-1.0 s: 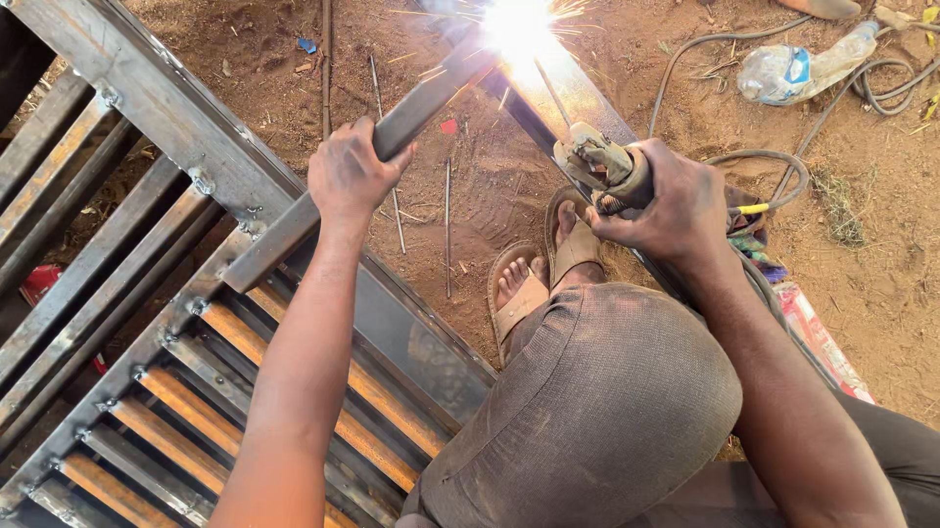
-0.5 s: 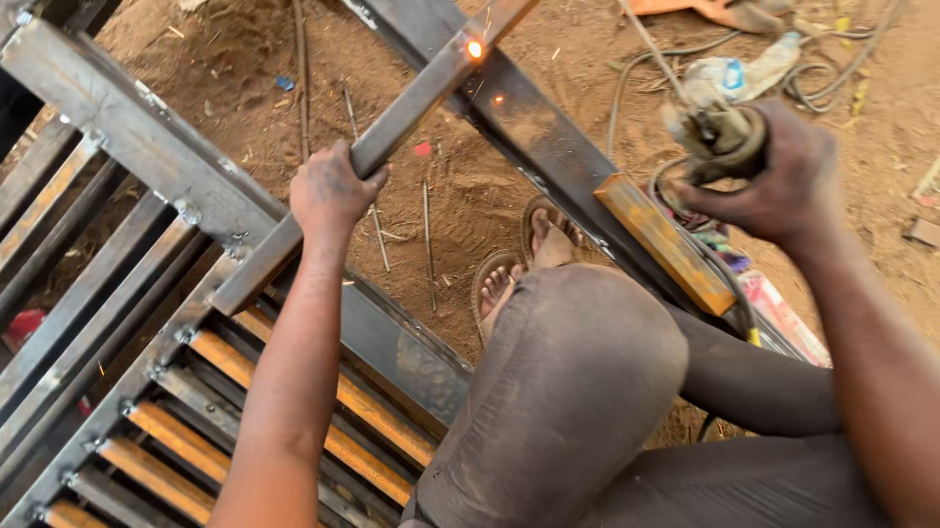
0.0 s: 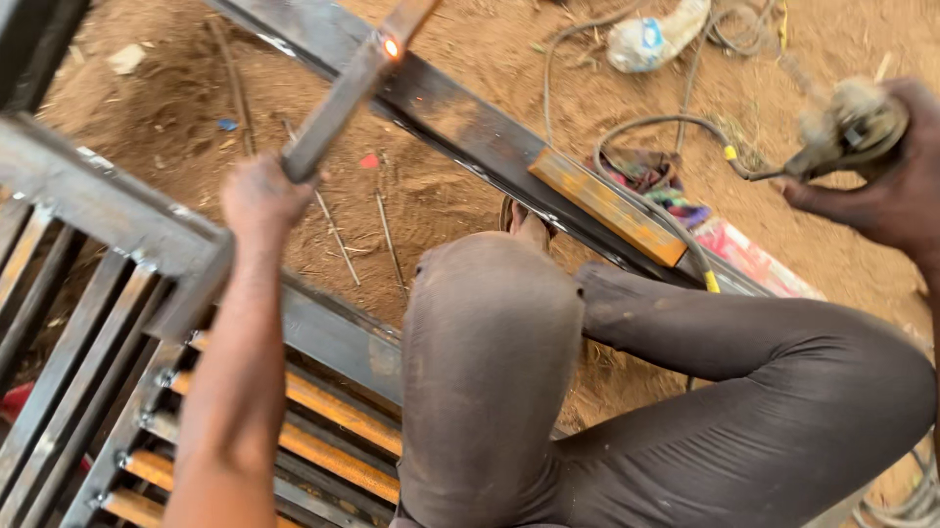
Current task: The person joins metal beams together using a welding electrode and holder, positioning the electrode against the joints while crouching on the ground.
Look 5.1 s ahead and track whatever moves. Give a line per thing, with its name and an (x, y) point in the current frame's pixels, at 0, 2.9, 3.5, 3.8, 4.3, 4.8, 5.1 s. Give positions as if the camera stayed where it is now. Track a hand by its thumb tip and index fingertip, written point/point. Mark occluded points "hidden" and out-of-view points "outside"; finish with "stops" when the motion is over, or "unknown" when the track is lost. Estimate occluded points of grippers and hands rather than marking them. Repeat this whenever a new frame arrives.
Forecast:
long grey square metal tube: (331, 117) (793, 317) (794, 329) (791, 326) (793, 333) (804, 322) (796, 310)
short rusty square metal tube: (607, 205) (616, 187) (618, 192) (613, 190) (616, 178) (559, 149) (572, 149)
left hand: (330, 176)/(276, 177) (593, 195)/(631, 163) (588, 193)/(627, 172) (586, 190)/(629, 167) (585, 177)/(622, 160) (536, 147)/(565, 141) (550, 160)/(589, 135)

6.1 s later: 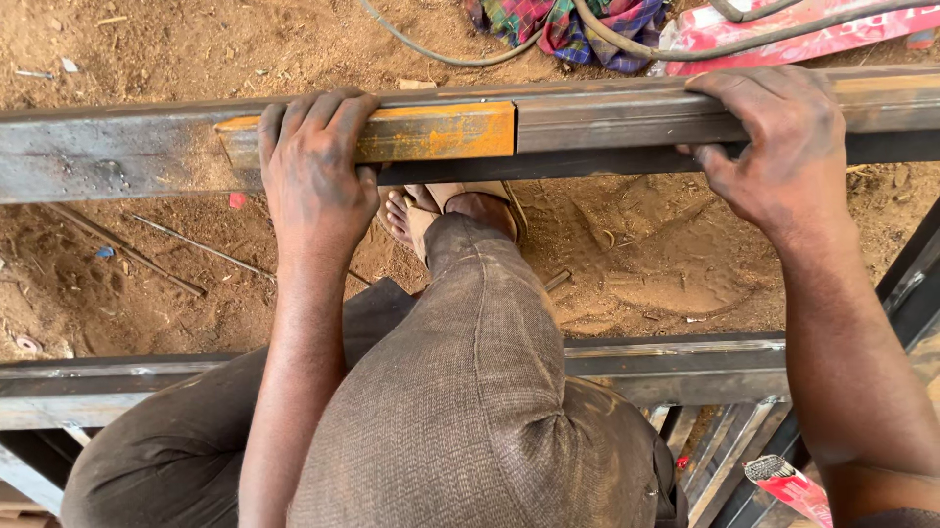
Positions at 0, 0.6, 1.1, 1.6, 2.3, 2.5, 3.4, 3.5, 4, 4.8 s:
long grey square metal tube: (764, 106) (742, 113) (688, 122) (736, 112) (762, 99) (802, 92) (741, 84) (748, 83) (760, 83) (755, 98)
short rusty square metal tube: (370, 135) (366, 132) (374, 131) (367, 130) (360, 129) (366, 123) (375, 114) (379, 113) (377, 116) (371, 118)
left hand: (354, 160)/(367, 101) (347, 156)/(366, 103) (335, 140)/(367, 100) (364, 149)/(364, 97) (352, 143)/(367, 97) (368, 150)/(378, 95) (374, 144)/(384, 83) (377, 141)/(387, 82) (376, 142)/(384, 85) (360, 131)/(374, 85)
right hand: (683, 149)/(698, 93) (503, 157)/(512, 91) (507, 150)/(513, 102) (501, 151)/(503, 93) (503, 148)/(505, 88) (507, 154)/(510, 68) outside outside outside (498, 146)/(510, 78)

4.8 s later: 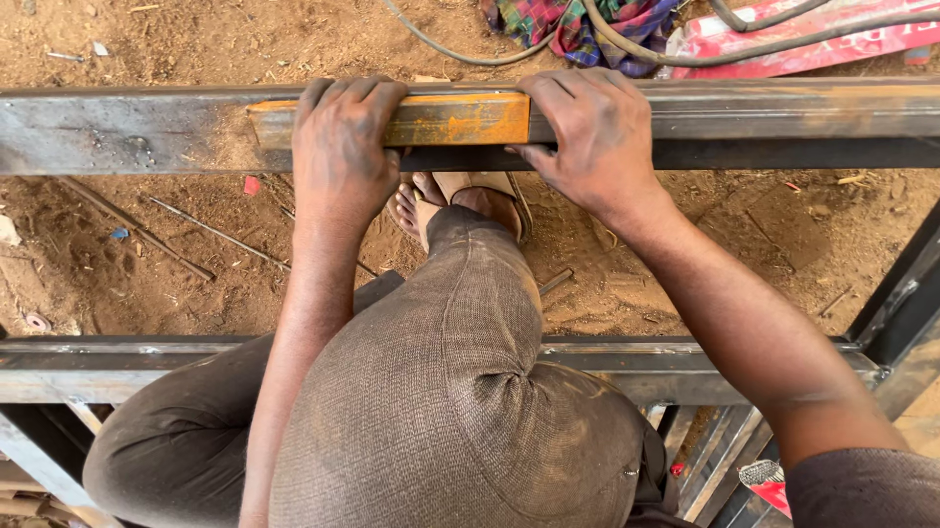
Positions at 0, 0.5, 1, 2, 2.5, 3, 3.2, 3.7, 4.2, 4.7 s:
long grey square metal tube: (756, 109) (735, 108) (733, 113) (782, 90) (781, 88) (771, 90) (762, 91) (763, 92) (767, 89) (769, 85)
short rusty square metal tube: (392, 120) (394, 121) (395, 120) (377, 108) stops
right hand: (512, 149)/(526, 85) (514, 149)/(525, 91) (510, 151)/(520, 92) (519, 133)/(526, 75) (528, 129)/(527, 77) (521, 129)/(520, 72) (521, 128)/(519, 74) (510, 135)/(513, 72) stops

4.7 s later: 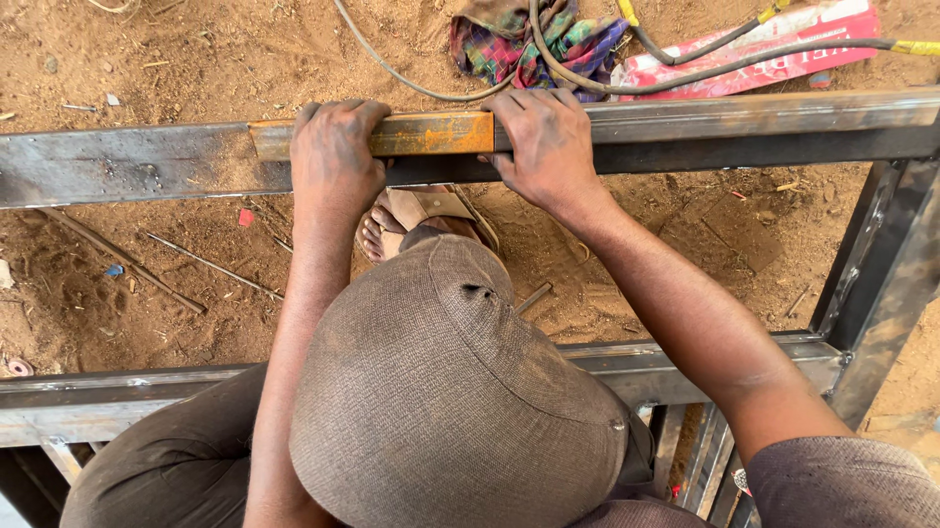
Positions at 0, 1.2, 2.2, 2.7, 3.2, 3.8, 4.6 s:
welding electrode holder with rod: hidden hidden hidden hidden hidden (662, 264) (635, 293)
left hand: (366, 146)/(382, 117) (366, 145)/(382, 113) (367, 149)/(385, 122) (385, 161)/(386, 136) (383, 158)/(379, 115) (450, 168)/(439, 102) (501, 157)/(502, 100)

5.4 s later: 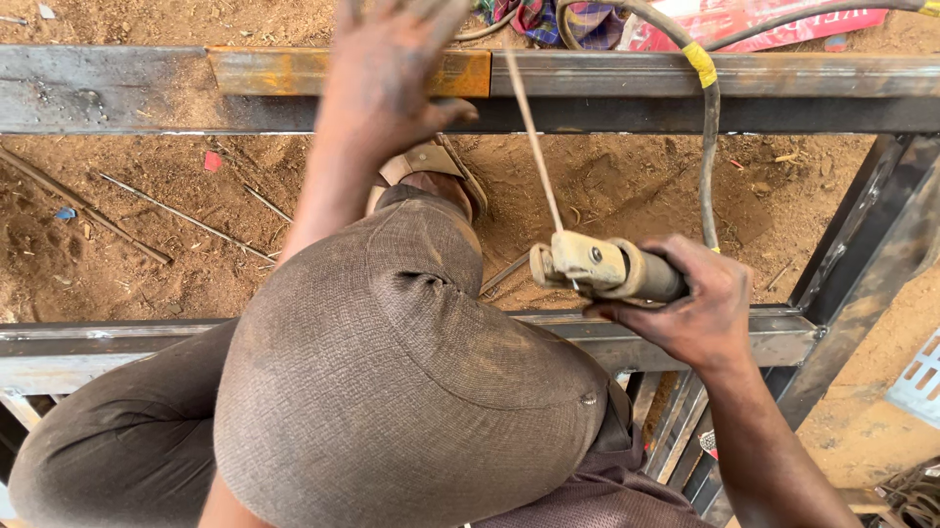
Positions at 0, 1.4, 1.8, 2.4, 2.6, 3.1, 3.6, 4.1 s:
welding electrode holder with rod: (609, 270) (608, 242) (612, 243) (603, 249) (605, 247) (623, 271) (606, 276) (603, 273)
short rusty square metal tube: (326, 72) (361, 73) (360, 74) (356, 71) stops
left hand: (468, 111)/(458, 1) (344, 80)/(336, 80) (338, 74)/(335, 73) (340, 79)/(335, 75) (344, 77)/(336, 75) (357, 100)/(331, 57) (333, 89)/(319, 40) (335, 89)/(313, 36)
right hand: (593, 300)/(633, 247) (590, 290)/(629, 240) (596, 289)/(628, 236) (587, 291)/(626, 237) (591, 287)/(624, 239) (604, 304)/(640, 251) (596, 310)/(642, 272) (591, 305)/(625, 262)

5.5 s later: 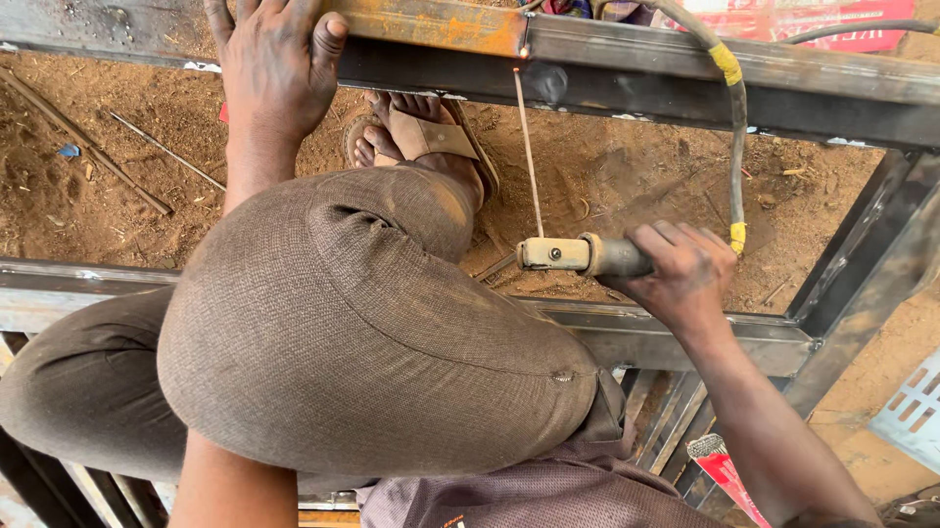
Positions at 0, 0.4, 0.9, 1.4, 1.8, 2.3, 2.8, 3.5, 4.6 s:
welding electrode holder with rod: (590, 255) (590, 247) (593, 246) (606, 269) (589, 250) (588, 242) (629, 256) (779, 235) (775, 163)
short rusty square metal tube: (385, 18) (386, 17) (384, 20) (382, 20) (384, 15) (389, 17) (383, 13) (374, 33) (251, 29)
left hand: (332, 36)/(321, 1) (332, 37)/(322, 12) (332, 35)/outside (332, 15)/(323, 15) (324, 18)/(324, 8) (330, 18)/(329, 12) (351, 36)/outside (353, 54)/(329, 16) (207, 53)/outside
right hand: (598, 272)/(633, 245) (597, 258)/(632, 236) (600, 256)/(630, 236) (624, 259)/(641, 239) (604, 255)/(634, 240) (597, 243)/(624, 225) (628, 242)/(660, 232) (677, 260)/(746, 225) (664, 218)/(726, 171)

